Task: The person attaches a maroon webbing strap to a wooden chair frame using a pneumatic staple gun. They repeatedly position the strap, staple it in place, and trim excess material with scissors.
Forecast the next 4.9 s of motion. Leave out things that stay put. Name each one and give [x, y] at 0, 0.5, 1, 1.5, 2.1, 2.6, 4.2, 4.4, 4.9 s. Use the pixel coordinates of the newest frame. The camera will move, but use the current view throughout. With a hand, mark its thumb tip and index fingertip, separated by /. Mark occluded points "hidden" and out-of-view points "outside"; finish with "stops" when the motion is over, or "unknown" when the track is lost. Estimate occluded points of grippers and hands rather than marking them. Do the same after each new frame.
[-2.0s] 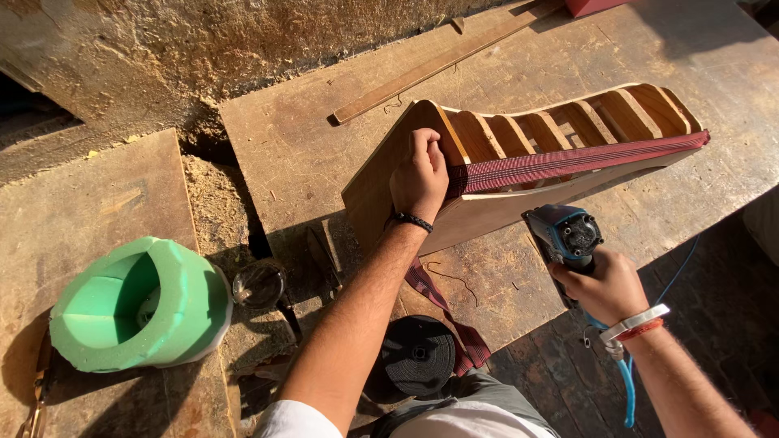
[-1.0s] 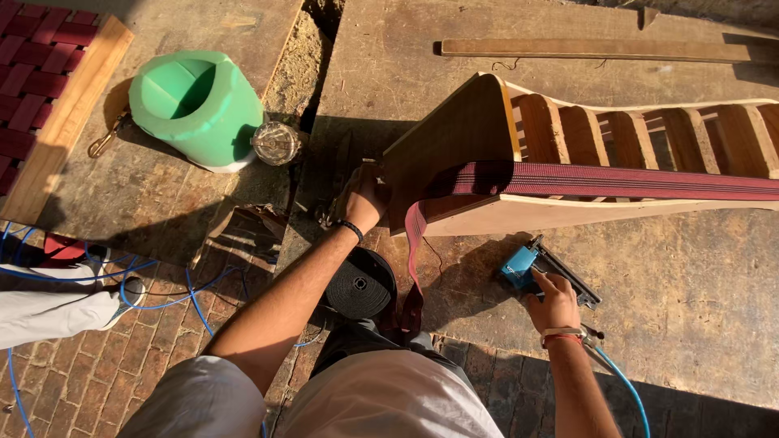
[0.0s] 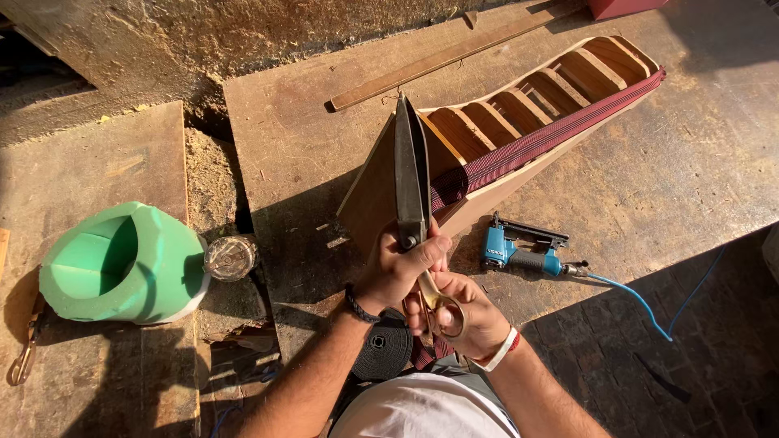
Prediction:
blue pneumatic staple gun: [523, 252] [523, 252] [523, 252] [523, 252] [523, 252] [523, 252] [581, 227] [608, 226] [702, 201]
large brass-handled scissors: [417, 225] [473, 295] [461, 237] [465, 211] [360, 286] [319, 260] hidden hidden hidden
maroon webbing strap: [453, 185] [435, 195] [425, 193] [419, 193] [312, 285] [307, 308] hidden [499, 176] [560, 219]
left hand: [449, 246]/[444, 253] [431, 212]/[407, 216] [409, 205]/[384, 211] [396, 207]/[370, 214] [299, 268]/[302, 287] [306, 289]/[307, 307] unknown
right hand: [445, 315]/[415, 299] [491, 367]/[476, 367] [462, 287]/[465, 302] [461, 260]/[466, 282] [360, 300]/[381, 309] [351, 289]/[351, 280] [495, 227]/[495, 225] [517, 228]/[515, 230] [617, 236]/[624, 235]

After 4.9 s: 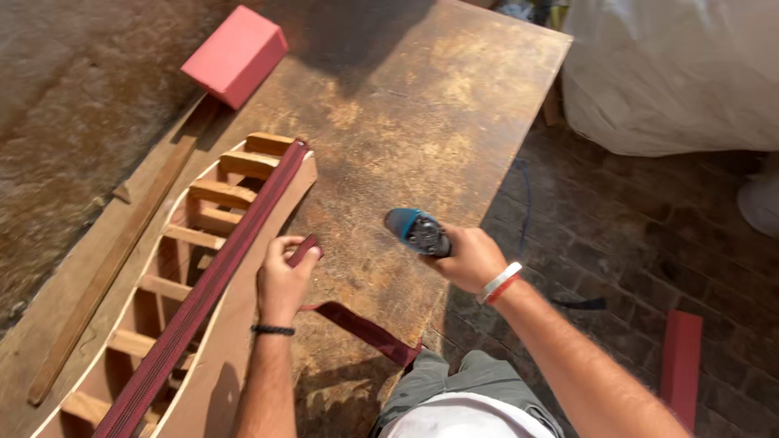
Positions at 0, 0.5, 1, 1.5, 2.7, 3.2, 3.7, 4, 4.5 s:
wooden chair frame: [195, 298] [188, 390] [235, 414] outside outside outside [238, 437] [240, 423] [235, 375]
blue pneumatic staple gun: [420, 232] [420, 189] [436, 157] [410, 178] [398, 198] [410, 211] [418, 208] [421, 205] [424, 203]
maroon webbing strap: [341, 314] [357, 306] [390, 295] [400, 313] [412, 325] [409, 313] [409, 302] [410, 283] [299, 364]
left hand: [311, 253]/[297, 247] [301, 218]/[287, 221] [383, 280]/[380, 289] [375, 258]/[376, 254] [389, 274]/[387, 271] [379, 261]/[385, 254] [375, 244]/[383, 243] [387, 237]/[381, 237] [265, 379]/[267, 387]
right hand: [422, 260]/[432, 247] [433, 223]/[448, 216] [450, 194]/[461, 190] [436, 209]/[440, 204] [428, 217]/[425, 218] [439, 223]/[433, 214] [444, 224]/[443, 212] [445, 222]/[441, 213] [448, 218]/[440, 207]

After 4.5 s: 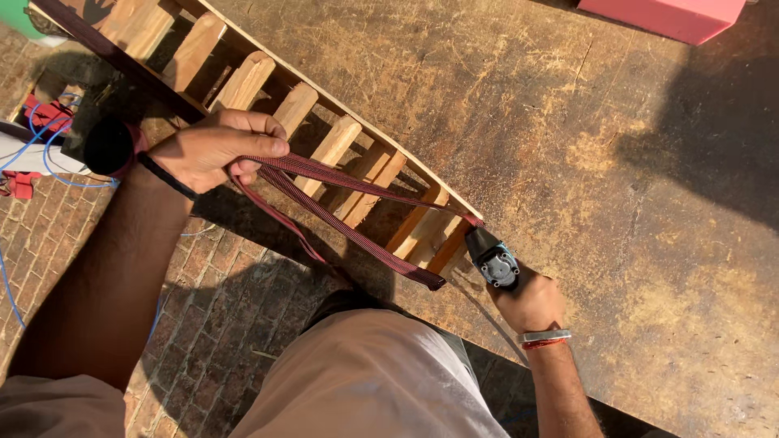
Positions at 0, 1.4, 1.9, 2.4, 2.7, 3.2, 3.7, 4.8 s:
wooden chair frame: [274, 134] [274, 134] [274, 134] [274, 134] [308, 109] [358, 142] [381, 157] [384, 160]
blue pneumatic staple gun: [494, 259] [517, 228] [522, 232] [526, 236] [529, 238] outside outside outside
maroon webbing strap: [304, 168] outside outside outside [236, 1] [290, 74] [324, 102] [344, 120]
left hand: [284, 143]/[280, 146] outside outside outside outside outside [366, 14]/[367, 8] [379, 39]/[379, 37]
right hand: [492, 283]/[506, 272] [513, 255]/[534, 239] unknown

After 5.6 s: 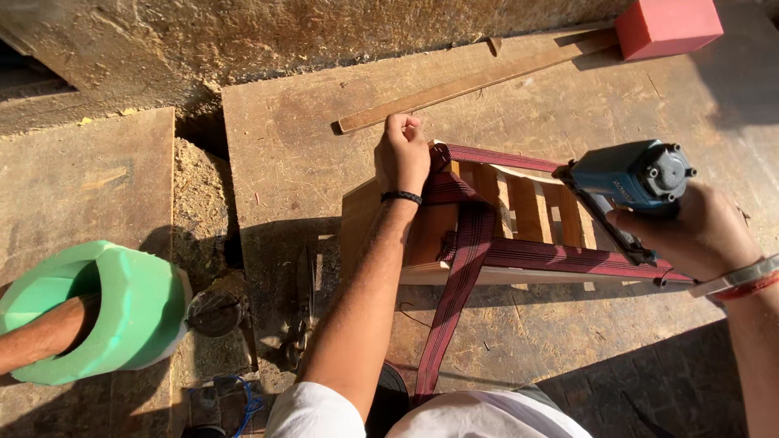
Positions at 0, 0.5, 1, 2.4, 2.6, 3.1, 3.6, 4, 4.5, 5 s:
wooden chair frame: [505, 225] [575, 224] [560, 226] [539, 210] stops
blue pneumatic staple gun: [633, 185] [657, 290] [634, 312] [533, 336] stops
large brass-handled scissors: [302, 310] hidden hidden [310, 287] [319, 279] [476, 255] [501, 214] [489, 220] [443, 339] [392, 360]
maroon webbing strap: [472, 231] [424, 242] [356, 304] [412, 285] [412, 285] [417, 319] [414, 289] [414, 287] [333, 247] [340, 311]
left hand: [412, 127]/[410, 123] [349, 161]/[327, 129] [255, 217]/[257, 204] [319, 285]/[300, 270] [332, 253]/[335, 244] [475, 203]/[480, 205] [422, 187]/[422, 186] [416, 194]/[417, 194] [285, 173]/[291, 167] [319, 233]/[304, 211]
right hand: [611, 221]/[625, 202] [587, 298]/[592, 296] [569, 320]/[574, 319] [447, 326]/[436, 310] [425, 325]/[414, 309] [516, 246]/[515, 281] [557, 194]/[543, 226] [528, 192]/[535, 231] [483, 340]/[497, 331] [435, 344]/[425, 330]

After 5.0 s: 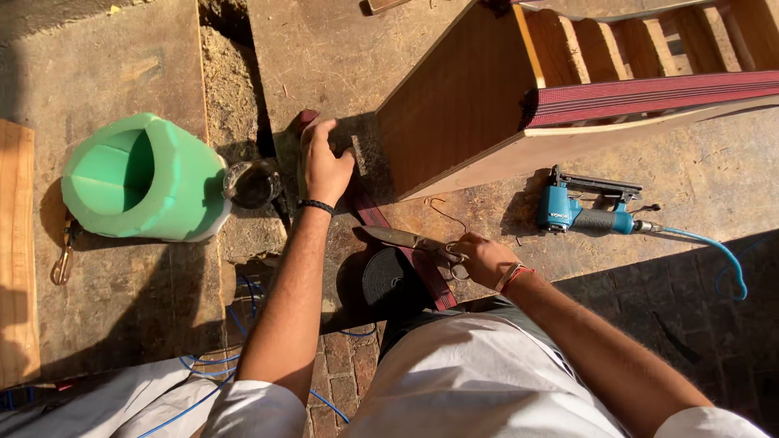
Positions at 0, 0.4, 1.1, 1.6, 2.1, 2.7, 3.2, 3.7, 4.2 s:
wooden chair frame: [578, 85] [645, 77] [579, 70] [570, 76] [569, 73] [569, 63] [587, 66] stops
blue pneumatic staple gun: [584, 209] [609, 205] outside outside outside [766, 73] [763, 128] [757, 155] [743, 77]
large brass-handled scissors: [420, 243] [439, 245] stops
maroon webbing strap: [371, 219] [375, 182] stops
left hand: [349, 143]/[334, 119] [502, 126]/[517, 103] [466, 175]/[480, 127] [451, 164]/[479, 121] [452, 153]/[488, 110] [492, 170]/[497, 114] [450, 121]/[430, 112] [460, 106]/[436, 117] [440, 106]/[444, 115]
right hand: [464, 259]/[455, 245] [554, 249]/[570, 214] [551, 223]/[535, 188] [567, 192]/[543, 142] [576, 166]/[569, 139] [594, 131]/[575, 109] [560, 163]/[549, 136] [544, 179]/[527, 141] [565, 133]/[546, 115]

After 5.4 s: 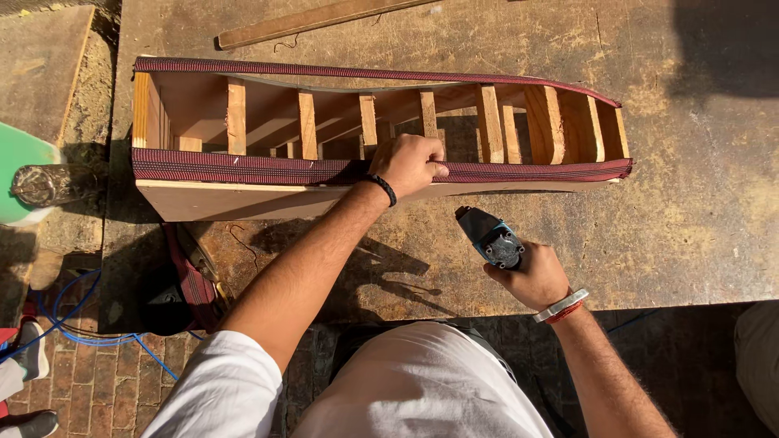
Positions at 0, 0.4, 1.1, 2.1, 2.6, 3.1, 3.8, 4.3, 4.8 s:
wooden chair frame: [371, 140] [372, 139] [343, 143] [373, 133] [381, 125] [387, 125] [399, 127] [402, 123] [412, 122]
blue pneumatic staple gun: [492, 237] [476, 234] [478, 257] [475, 217] [488, 204] [527, 141] [478, 199] [445, 204] [476, 148]
left hand: [449, 171]/[437, 164] [453, 156]/[437, 154] [475, 169]/[454, 166] [437, 159]/[420, 160] [451, 153]/[435, 154] [461, 138]/[449, 152] [409, 171]/[400, 146] [412, 173]/[401, 151] [407, 148]/[407, 139]
right hand: [489, 268]/[502, 259] [480, 262]/[486, 240] [481, 278]/[486, 255] [495, 236]/[477, 191] [512, 227]/[501, 185] [537, 178]/[541, 159] [502, 213]/[486, 175] [468, 223]/[449, 183] [488, 181]/[494, 164]

